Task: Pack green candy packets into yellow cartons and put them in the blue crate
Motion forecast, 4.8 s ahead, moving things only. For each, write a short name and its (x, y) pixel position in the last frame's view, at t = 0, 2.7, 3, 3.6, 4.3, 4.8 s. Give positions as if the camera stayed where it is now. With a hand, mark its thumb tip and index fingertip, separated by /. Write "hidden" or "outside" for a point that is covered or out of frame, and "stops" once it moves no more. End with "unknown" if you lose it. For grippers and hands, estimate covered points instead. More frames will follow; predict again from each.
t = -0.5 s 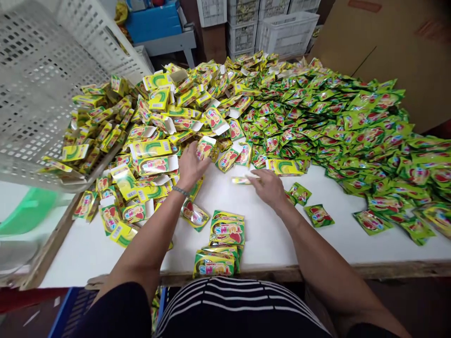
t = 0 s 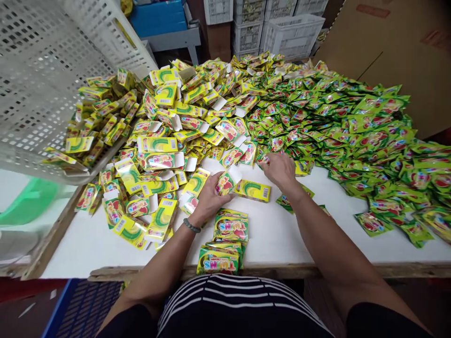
yellow carton: (225, 183) (228, 186) (228, 190) (229, 189) (226, 189) (224, 200)
green candy packet: (264, 158) (251, 179) (246, 184) (245, 181) (240, 182) (240, 187)
left hand: (232, 193)/(226, 172) (228, 197)/(224, 179) (229, 198)/(227, 181) (228, 197)/(226, 179) (232, 193)/(225, 184) (232, 198)/(230, 190)
right hand: (259, 165)/(261, 162) (242, 181)/(249, 178) (244, 183)/(244, 181) (246, 175)/(248, 179) (239, 181)/(243, 177) (237, 189)/(239, 186)

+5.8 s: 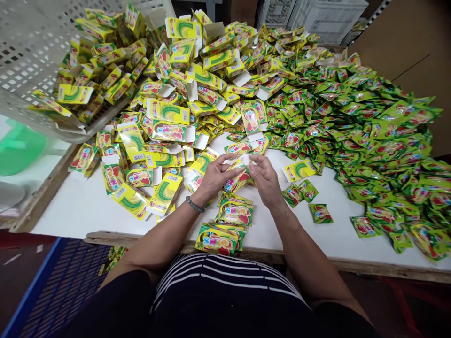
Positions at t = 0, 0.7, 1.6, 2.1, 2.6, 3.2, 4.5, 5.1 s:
yellow carton: (237, 178) (235, 181) (235, 181) (238, 183) (235, 182) (232, 185) (234, 209) (234, 209)
yellow carton: hidden hidden hidden hidden hidden hidden (204, 148) (221, 165)
left hand: (245, 170)/(239, 158) (242, 171)/(232, 159) (242, 168)/(236, 161) (247, 173)/(241, 166) (243, 171)/(238, 164) (242, 168)/(233, 160) (212, 150)/(210, 151) (225, 159)/(212, 150)
right hand: (249, 166)/(249, 159) (247, 170)/(240, 169) (249, 174)/(241, 172) (248, 176)/(246, 173) (249, 183)/(249, 178) (239, 178)/(235, 164) (222, 131)/(213, 127) (256, 156)/(260, 154)

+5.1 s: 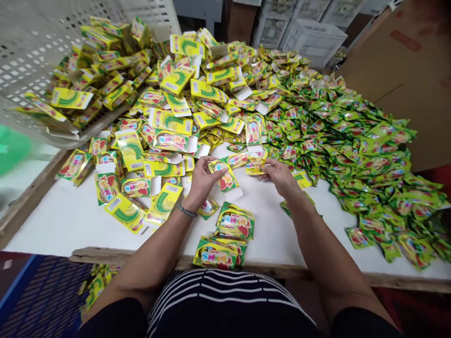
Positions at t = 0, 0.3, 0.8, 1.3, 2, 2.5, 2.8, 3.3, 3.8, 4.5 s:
yellow carton: (224, 177) (234, 180) (237, 189) (235, 185) (235, 187) (233, 186) (238, 187) (236, 185) (236, 180) (238, 184)
yellow candy packet: (255, 167) (291, 195) (273, 198) (258, 182) (252, 180) (245, 176) hidden hidden hidden hidden
green candy packet: hidden hidden hidden hidden (266, 173) (262, 174) (253, 179) hidden hidden hidden
left hand: (229, 171)/(215, 161) (239, 177)/(227, 165) (239, 191)/(233, 184) (241, 182)/(233, 177) (245, 186)/(239, 182) (240, 181)/(236, 179) (245, 185)/(242, 179) (245, 180)/(240, 173) (239, 168)/(232, 164) (245, 176)/(238, 168)
right hand: (257, 168)/(261, 166) (293, 196)/(293, 195) (271, 198)/(277, 200) (258, 178)/(268, 187) (264, 169)/(268, 172) (268, 171)/(273, 173) (253, 177)/(257, 178) (248, 176)/(243, 173) (249, 174)/(248, 169) (247, 177)/(243, 165)

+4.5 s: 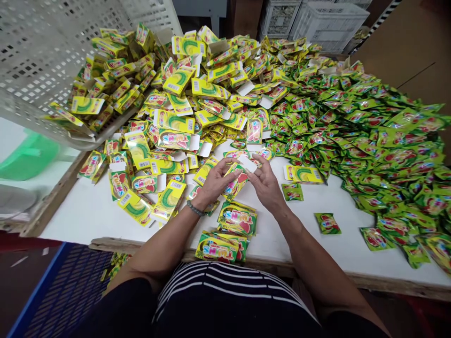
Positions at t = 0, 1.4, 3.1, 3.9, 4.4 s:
yellow carton: (237, 179) (235, 197) hidden hidden hidden
yellow carton: (264, 154) (264, 154) (226, 174) (238, 186) (238, 185)
yellow candy packet: hidden hidden (241, 139) (257, 179) (257, 177)
left hand: (244, 171)/(238, 164) (247, 189)/(243, 173) (232, 179)/(223, 169) (249, 181)/(245, 180) (248, 180)/(243, 180)
right hand: (247, 172)/(243, 161) (252, 166)/(246, 165) (243, 133)/(243, 130) (260, 172)/(258, 171) (284, 179)/(293, 185)

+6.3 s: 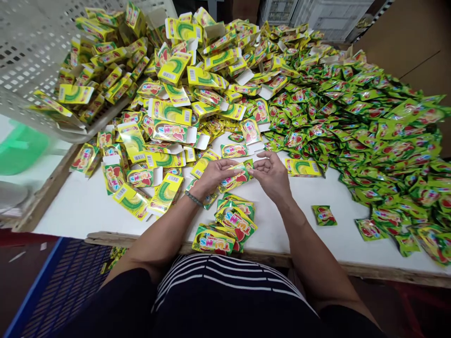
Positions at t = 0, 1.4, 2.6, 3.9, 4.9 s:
stack of filled yellow cartons: (235, 218) (235, 218) (235, 218) (235, 218) (262, 209)
left hand: (244, 172)/(240, 167) (248, 173)/(237, 157) (245, 166)/(238, 157) (244, 170)/(237, 157) (228, 262)/(232, 216)
right hand: (248, 169)/(258, 158) (249, 168)/(247, 160) (252, 172)/(246, 160) (263, 171)/(254, 170) (256, 216)/(264, 198)

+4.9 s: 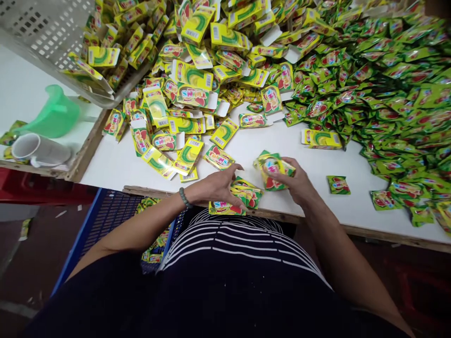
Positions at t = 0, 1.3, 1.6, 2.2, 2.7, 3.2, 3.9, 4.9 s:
stack of filled yellow cartons: (274, 170) (114, 239) hidden hidden hidden hidden hidden hidden
stack of filled yellow cartons: (231, 200) (99, 255) hidden hidden hidden hidden hidden hidden
yellow carton: (219, 158) (219, 158) (219, 158) (235, 152) (233, 154) (240, 158) (247, 168) (249, 168)
yellow candy packet: hidden hidden hidden hidden hidden (295, 116) (265, 151) (266, 154)
right hand: (268, 175)/(276, 162) (116, 246)/(123, 215) (160, 185)/(161, 177) (249, 120)/(244, 127) (235, 111)/(231, 108) (287, 117)/(292, 115) (266, 152)/(263, 151) (277, 146)/(284, 150)

